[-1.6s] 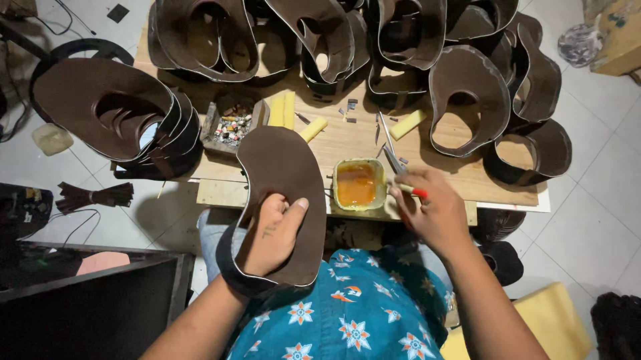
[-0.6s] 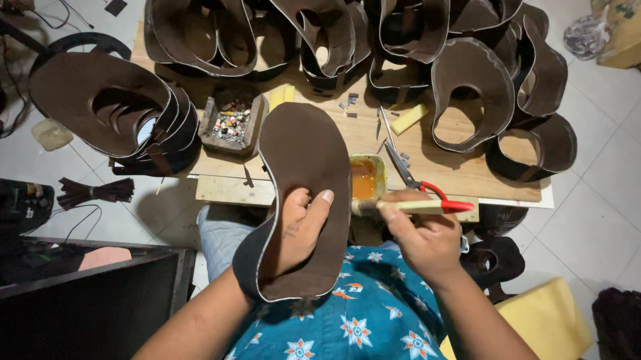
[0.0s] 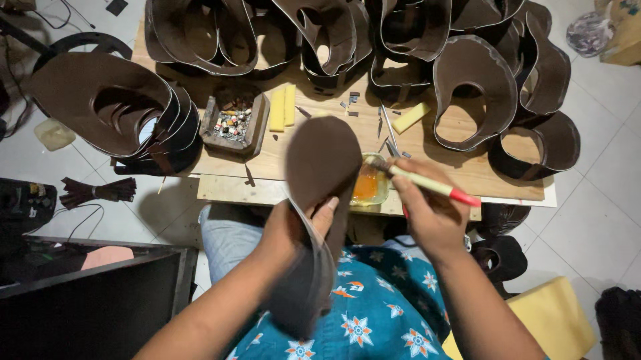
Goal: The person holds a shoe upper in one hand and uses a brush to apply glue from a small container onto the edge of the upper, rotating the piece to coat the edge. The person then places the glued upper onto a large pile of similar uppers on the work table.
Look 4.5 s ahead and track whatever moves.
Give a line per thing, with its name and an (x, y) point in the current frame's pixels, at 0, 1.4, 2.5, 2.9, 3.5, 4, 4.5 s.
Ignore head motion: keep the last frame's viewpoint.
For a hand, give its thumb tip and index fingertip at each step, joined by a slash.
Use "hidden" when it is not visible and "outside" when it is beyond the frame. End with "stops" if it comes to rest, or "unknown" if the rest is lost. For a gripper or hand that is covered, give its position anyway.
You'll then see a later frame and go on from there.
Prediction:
brown and black shoe upper: (317, 215) (313, 189) (312, 187) (291, 182) (311, 195) (305, 182) (278, 181)
glue brush with red-tipped handle: (421, 181) (409, 194) (390, 212) (404, 197) (385, 210) (374, 175) (417, 188)
left hand: (334, 204)/(333, 194) (331, 203)/(336, 201) (326, 201)/(325, 190) (318, 192)/(319, 187) (324, 196)/(330, 187) (309, 203)/(314, 186) (317, 198)/(326, 193)
right hand: (399, 182)/(403, 162) (386, 200)/(386, 189) (370, 220)/(371, 209) (384, 203)/(387, 193) (365, 217)/(366, 207) (365, 181)/(373, 171) (395, 197)/(389, 195)

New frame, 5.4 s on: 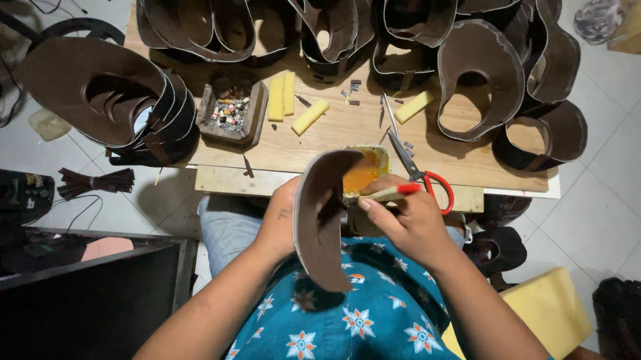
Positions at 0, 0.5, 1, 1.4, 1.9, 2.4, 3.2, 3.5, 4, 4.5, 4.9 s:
brown and black shoe upper: (322, 218) (305, 190) (320, 203) (288, 195) (329, 213) (280, 194) (291, 233) (311, 231) (294, 220) (303, 215) (296, 228)
glue brush with red-tipped handle: (386, 194) (389, 198) (370, 213) (389, 205) (381, 175) (390, 194) (376, 204) (378, 202) (373, 218) (373, 170) (411, 186)
left hand: (324, 195)/(329, 188) (324, 193)/(328, 198) (321, 190)/(326, 194) (320, 190)/(315, 171) (323, 196)/(330, 178) (317, 189)/(310, 162) (316, 184)/(315, 160) (319, 183)/(320, 159) (310, 175)/(310, 154) (287, 174)/(288, 152) (311, 184)/(307, 162)
right hand: (365, 206)/(369, 199) (367, 203)/(368, 188) (352, 223)/(351, 208) (365, 212)/(366, 202) (358, 185)/(360, 176) (365, 200)/(372, 189) (354, 214)/(356, 206) (355, 208)/(358, 199) (353, 225)/(354, 214) (363, 176)/(372, 167) (391, 195)/(390, 191)

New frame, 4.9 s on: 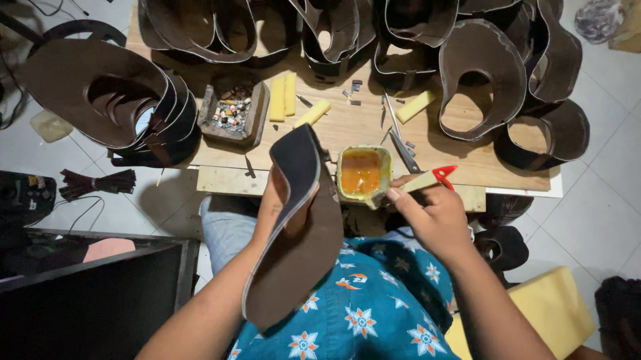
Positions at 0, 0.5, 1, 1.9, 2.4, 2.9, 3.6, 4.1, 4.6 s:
brown and black shoe upper: (298, 228) (315, 231) (315, 226) (320, 207) (326, 203) (307, 200) (314, 205) (320, 203) (309, 206)
glue brush with red-tipped handle: (413, 185) (388, 196) (395, 202) (417, 186) (415, 195) (397, 176) (431, 182) (423, 177) (420, 192)
left hand: (313, 184)/(309, 162) (320, 187)/(309, 154) (300, 168)/(310, 154) (340, 200)/(340, 187) (337, 198)/(341, 181) (337, 193)/(335, 184) (334, 187)/(341, 179) (346, 191)/(352, 173) (338, 187)/(342, 167)
right hand: (393, 195)/(392, 191) (368, 208)/(368, 200) (374, 212)/(374, 207) (396, 191)/(396, 178) (391, 199)/(390, 193) (384, 181)/(398, 162) (412, 187)/(410, 174) (398, 182)/(399, 170) (396, 201)/(394, 194)

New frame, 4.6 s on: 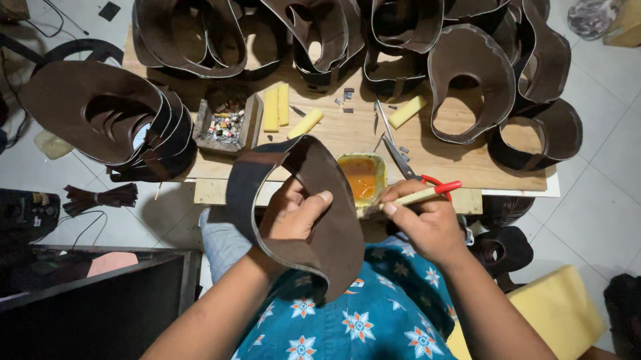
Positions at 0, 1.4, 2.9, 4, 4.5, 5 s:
brown and black shoe upper: (302, 215) (286, 271) (275, 260) (272, 252) (281, 254) (277, 249)
glue brush with red-tipped handle: (411, 198) (418, 197) (411, 202) (428, 193) (423, 201) (420, 202)
left hand: (330, 196)/(333, 176) (335, 212)/(331, 192) (316, 228)/(332, 226) (310, 213)/(327, 212) (319, 215)/(336, 219) (312, 194)/(330, 188)
right hand: (387, 207)/(385, 200) (398, 203)/(396, 191) (386, 207)/(385, 198) (404, 199)/(404, 188) (397, 206)/(396, 196) (395, 206)/(392, 197)

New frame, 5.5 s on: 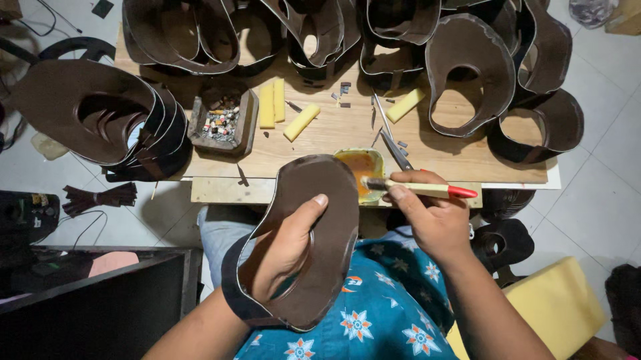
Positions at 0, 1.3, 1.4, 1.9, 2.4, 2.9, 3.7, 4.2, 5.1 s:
brown and black shoe upper: (298, 240) (304, 242) (292, 238) (295, 229) (294, 226) (290, 224) (291, 200) (292, 189) (324, 74)
glue brush with red-tipped handle: (419, 188) (421, 171) (426, 177) (402, 203) (399, 216) (388, 245) (407, 178) stops
left hand: (323, 198)/(345, 205) (334, 235)/(339, 247) (326, 229)/(329, 238) (325, 211)/(333, 200) (321, 206)/(328, 196) (311, 198)/(328, 200) (293, 161)/(304, 152) (312, 162)/(330, 188) (250, 126)/(264, 116)
right hand: (398, 193)/(395, 181) (396, 172)/(398, 157) (403, 177)/(405, 163) (375, 204)/(377, 193) (372, 222)/(371, 212) (368, 250)/(365, 237) (409, 198)/(389, 190) (379, 225)/(351, 186) (351, 130)/(389, 85)

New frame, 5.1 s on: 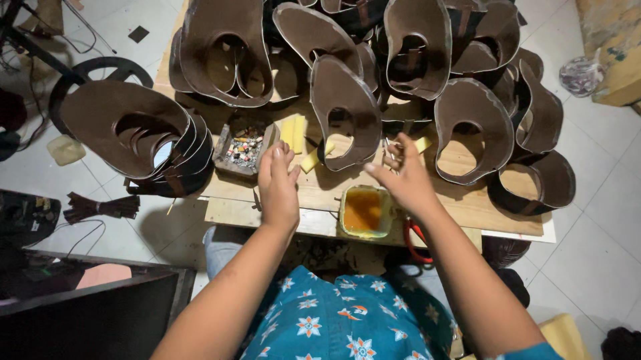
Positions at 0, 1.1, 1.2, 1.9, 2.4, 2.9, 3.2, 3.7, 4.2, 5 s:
brown and black shoe upper: (125, 125) (123, 119) (122, 121) (186, 132) (358, 243) (344, 249) (304, 246) (302, 253) (298, 248) (303, 251)
left hand: (275, 153)/(286, 144) (139, 150)/(112, 144) (136, 150)/(110, 140) (162, 177)/(149, 174) (333, 252)/(330, 216) (361, 250)/(371, 240) (315, 240)/(307, 248) (318, 237)/(322, 246) (319, 235)/(322, 238) (320, 241)/(319, 246)
right hand: (365, 165)/(402, 129) (469, 232)/(503, 221) (470, 238)/(499, 228) (475, 248)/(478, 238) (425, 232)/(402, 195) (440, 252)/(449, 217) (478, 283)/(468, 298) (488, 318)/(451, 316) (440, 240)/(416, 243) (424, 203)/(408, 204)

